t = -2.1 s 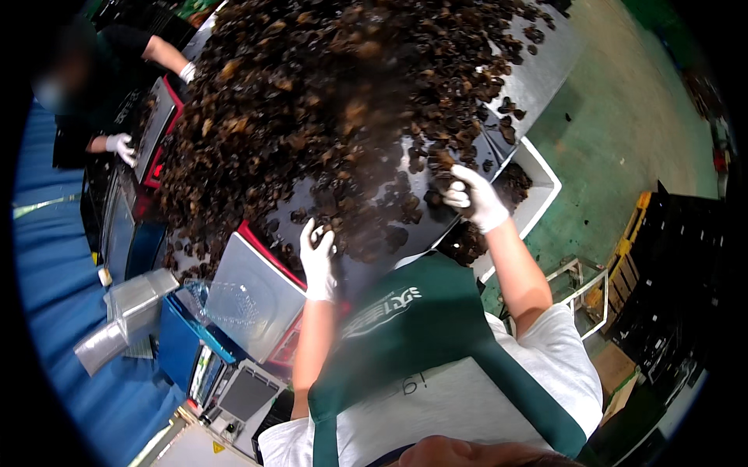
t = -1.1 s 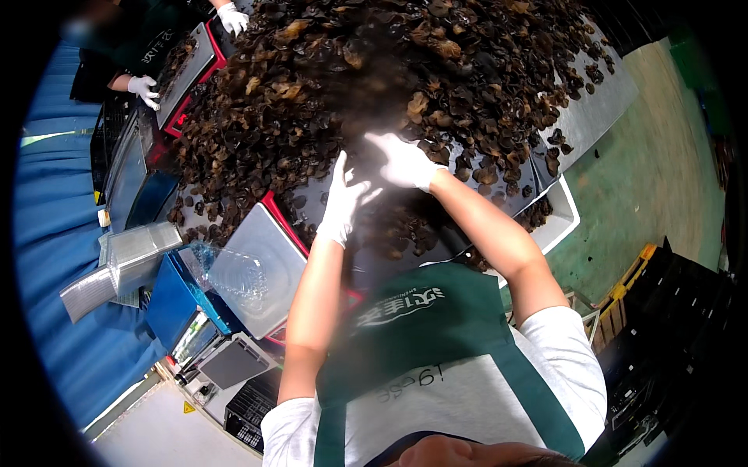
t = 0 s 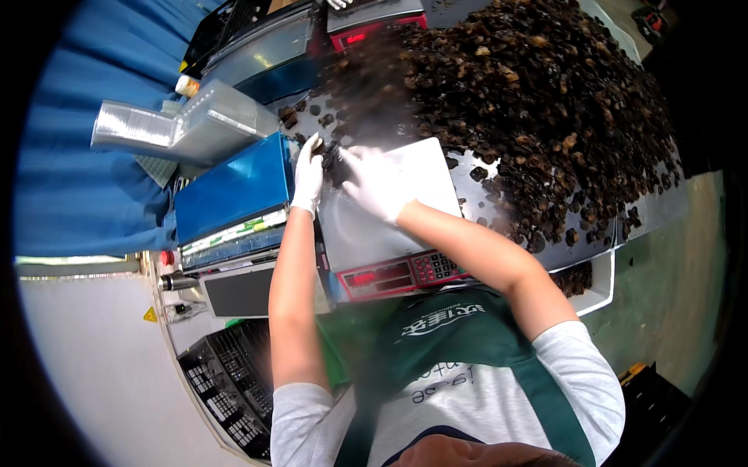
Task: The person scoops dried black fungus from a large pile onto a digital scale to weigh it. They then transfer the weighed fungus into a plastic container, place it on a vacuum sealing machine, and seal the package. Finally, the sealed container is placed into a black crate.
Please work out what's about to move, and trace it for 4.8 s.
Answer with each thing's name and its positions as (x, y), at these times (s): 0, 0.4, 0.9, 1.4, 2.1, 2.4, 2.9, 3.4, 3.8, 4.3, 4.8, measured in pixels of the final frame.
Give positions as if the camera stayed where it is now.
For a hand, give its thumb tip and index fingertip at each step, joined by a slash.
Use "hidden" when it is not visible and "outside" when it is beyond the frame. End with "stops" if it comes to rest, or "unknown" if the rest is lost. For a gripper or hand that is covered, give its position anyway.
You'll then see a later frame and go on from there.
clear plastic tray: (341, 170) (362, 202) (382, 206) stops
first handful of black fungus: (337, 165) (367, 210) (374, 214) (374, 214) (374, 214) (374, 214) (374, 214) hidden hidden hidden hidden
second handful of black fungus: hidden hidden hidden hidden hidden (529, 197) (495, 187) (433, 171) (386, 202) hidden hidden
left hand: (317, 157)/(318, 135) (360, 213)/(343, 189) (453, 189)/(436, 158) (483, 184)/(480, 157) (464, 209)/(443, 182) (486, 211)/(449, 175) (497, 199)/(489, 172) (425, 192)/(415, 146) (357, 233)/(345, 193) (383, 236)/(368, 191) (380, 227)/(372, 187)
right hand: (346, 184)/(346, 152) (377, 221)/(367, 199) (536, 191)/(558, 165) (491, 192)/(486, 170) (589, 222)/(583, 216) (557, 188)/(566, 154) (500, 200)/(488, 170) (443, 188)/(420, 146) (414, 225)/(393, 179) (390, 224)/(376, 178) (383, 229)/(373, 184)

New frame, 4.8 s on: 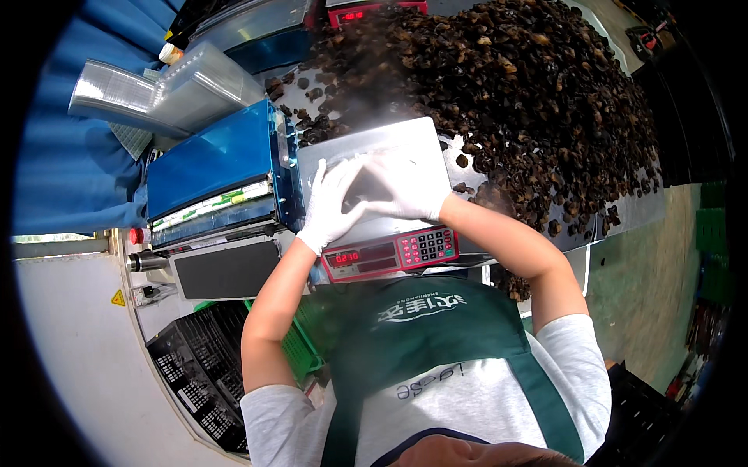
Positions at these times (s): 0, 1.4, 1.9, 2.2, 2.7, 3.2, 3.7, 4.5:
left hand: (366, 205)/(361, 163) (295, 217)/(293, 215) (347, 314)/(340, 314) (357, 209)/(329, 165) (349, 193)/(328, 161) (294, 215)/(287, 188) (356, 209)/(340, 159) (368, 229)/(348, 159)
right hand: (371, 207)/(363, 159) (437, 172)/(435, 149) (498, 176)/(499, 151) (404, 165)/(396, 145) (392, 180)/(387, 167) (484, 145)/(488, 124) (422, 177)/(419, 161) (380, 203)/(377, 155)

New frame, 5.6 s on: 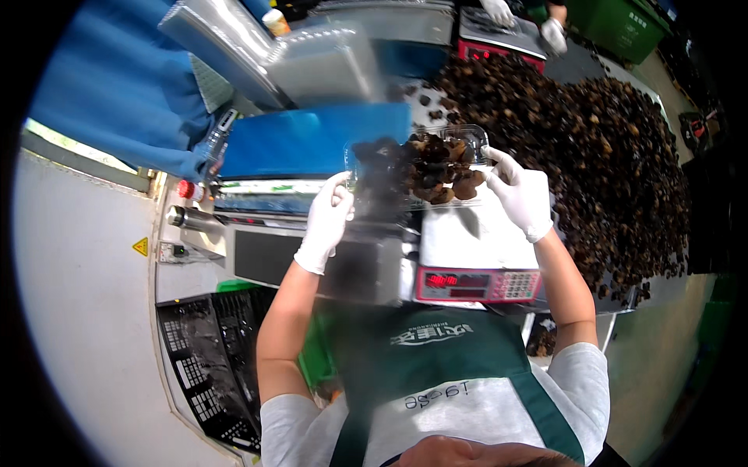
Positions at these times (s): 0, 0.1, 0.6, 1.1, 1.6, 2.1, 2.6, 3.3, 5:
clear plastic tray: (417, 169) (372, 152) (316, 150) (308, 149) (308, 149) (308, 149) (307, 169) (315, 275) (309, 293)
sheet of clear cling film: hidden hidden (312, 202) (313, 199) (273, 168) (320, 152) (315, 172) (324, 273) (319, 295)
left hand: (351, 196)/(349, 176) (311, 180)/(311, 160) (270, 169)/(271, 158) (234, 195)/(255, 195) (174, 169)/(187, 161) (274, 127)/(273, 114) (243, 133)/(271, 159) (244, 252)/(261, 270) (288, 298)/(297, 286)
right hand: (483, 177)/(483, 152) (441, 162)/(443, 135) (370, 160)/(378, 144) (386, 200)/(364, 199) (381, 159)/(362, 147) (358, 117)/(370, 111) (374, 138)/(362, 162) (386, 290)/(383, 292) (367, 288)/(363, 280)

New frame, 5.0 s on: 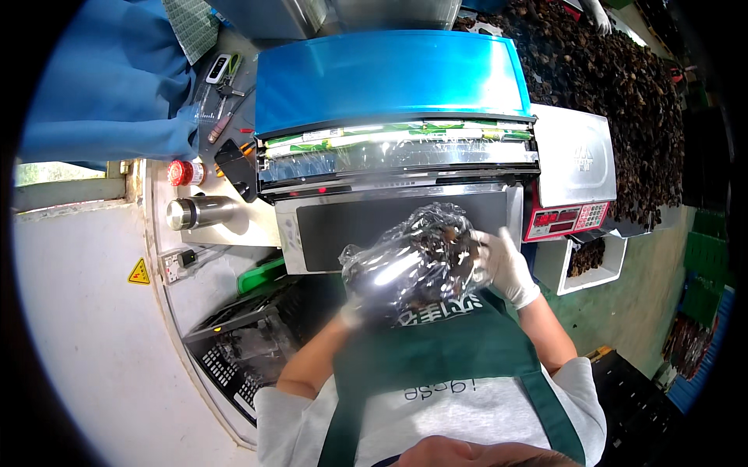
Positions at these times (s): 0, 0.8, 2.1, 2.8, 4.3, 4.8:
clear plastic tray: (414, 264) (418, 239) (421, 234) (419, 237) (318, 299) (282, 401)
sheet of clear cling film: (414, 262) (418, 239) (421, 234) (419, 237) (318, 299) (282, 404)
left hand: (399, 278)/(403, 260) (392, 239)/(398, 210) (391, 280)/(406, 219) (394, 273)/(410, 206) (323, 313)/(310, 321) (288, 422)/(284, 421)
right hand: (483, 241)/(469, 233) (435, 266)/(449, 213) (439, 271)/(439, 214) (445, 265)/(444, 205) (383, 316)/(344, 266) (363, 292)/(326, 271)

